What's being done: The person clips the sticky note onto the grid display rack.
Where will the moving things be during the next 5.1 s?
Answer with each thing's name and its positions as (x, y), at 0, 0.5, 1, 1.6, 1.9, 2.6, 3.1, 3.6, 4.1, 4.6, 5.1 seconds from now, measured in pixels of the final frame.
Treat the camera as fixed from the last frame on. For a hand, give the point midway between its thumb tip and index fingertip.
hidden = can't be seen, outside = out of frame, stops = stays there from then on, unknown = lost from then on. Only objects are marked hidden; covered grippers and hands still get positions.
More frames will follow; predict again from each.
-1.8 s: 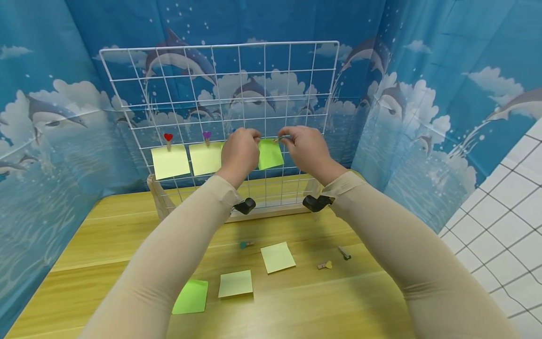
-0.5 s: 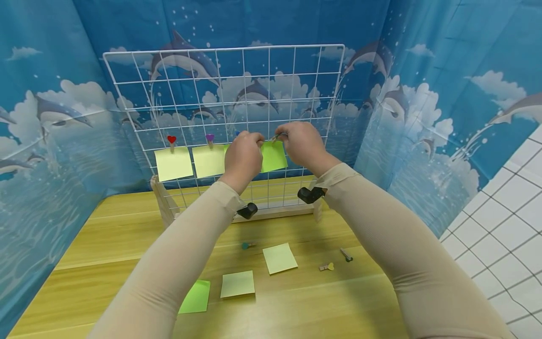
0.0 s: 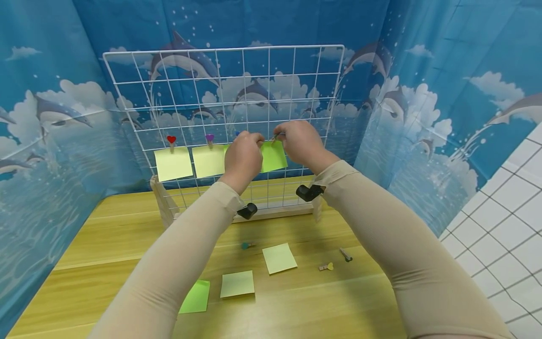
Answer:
left hand: (271, 140) (271, 141) (271, 141) (271, 141) (271, 140) (270, 140) (268, 140) (266, 146) (253, 164) (239, 186) (230, 199)
right hand: (283, 136) (282, 135) (281, 134) (280, 133) (280, 134) (280, 133) (280, 132) (282, 135) (293, 151) (302, 172) (303, 182)

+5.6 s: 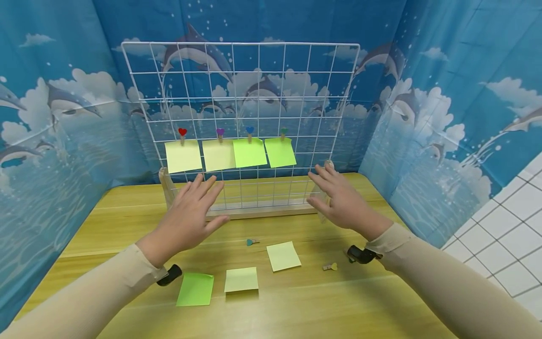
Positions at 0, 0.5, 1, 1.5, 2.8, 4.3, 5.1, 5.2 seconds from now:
left hand: (235, 201) (229, 207) (224, 215) (217, 227) (208, 264) (204, 280) (202, 284) (201, 284)

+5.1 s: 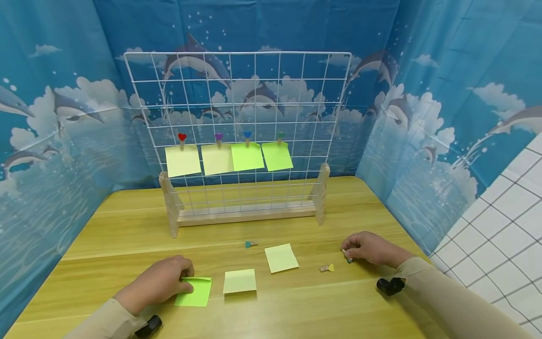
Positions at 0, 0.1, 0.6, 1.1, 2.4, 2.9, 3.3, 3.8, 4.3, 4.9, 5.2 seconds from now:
green sticky note: (194, 292) (194, 292) (194, 291) (195, 274) (287, 189) (303, 170) (306, 162) (306, 159) stops
left hand: (201, 285) (201, 285) (199, 281) (200, 262) (284, 168) (300, 150) (302, 143) stops

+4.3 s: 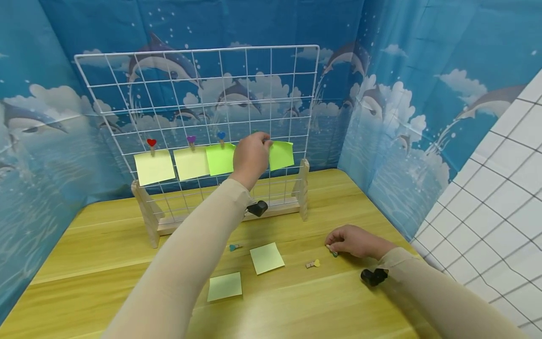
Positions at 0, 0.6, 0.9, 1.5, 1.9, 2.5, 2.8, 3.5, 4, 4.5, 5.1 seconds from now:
dark green heart clothespin: (332, 250) (331, 249) (329, 251) (326, 228) (318, 193) (305, 166) (300, 153) (290, 142) (285, 139) stops
right hand: (335, 247) (340, 252) (339, 252) (333, 226) (324, 196) (312, 167) (308, 153) (297, 141) (292, 138) (291, 135) (290, 134)

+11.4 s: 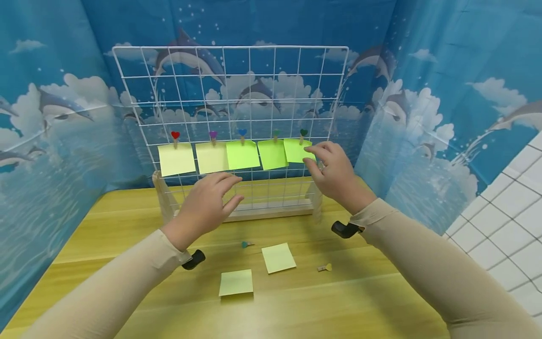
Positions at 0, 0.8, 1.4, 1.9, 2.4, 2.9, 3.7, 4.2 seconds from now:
left hand: (252, 189) (228, 222) (228, 242) (231, 258) (234, 272) (236, 277) (236, 282) (236, 284)
right hand: (312, 156) (315, 200) (319, 222) (321, 238) (324, 259) (327, 264) stops

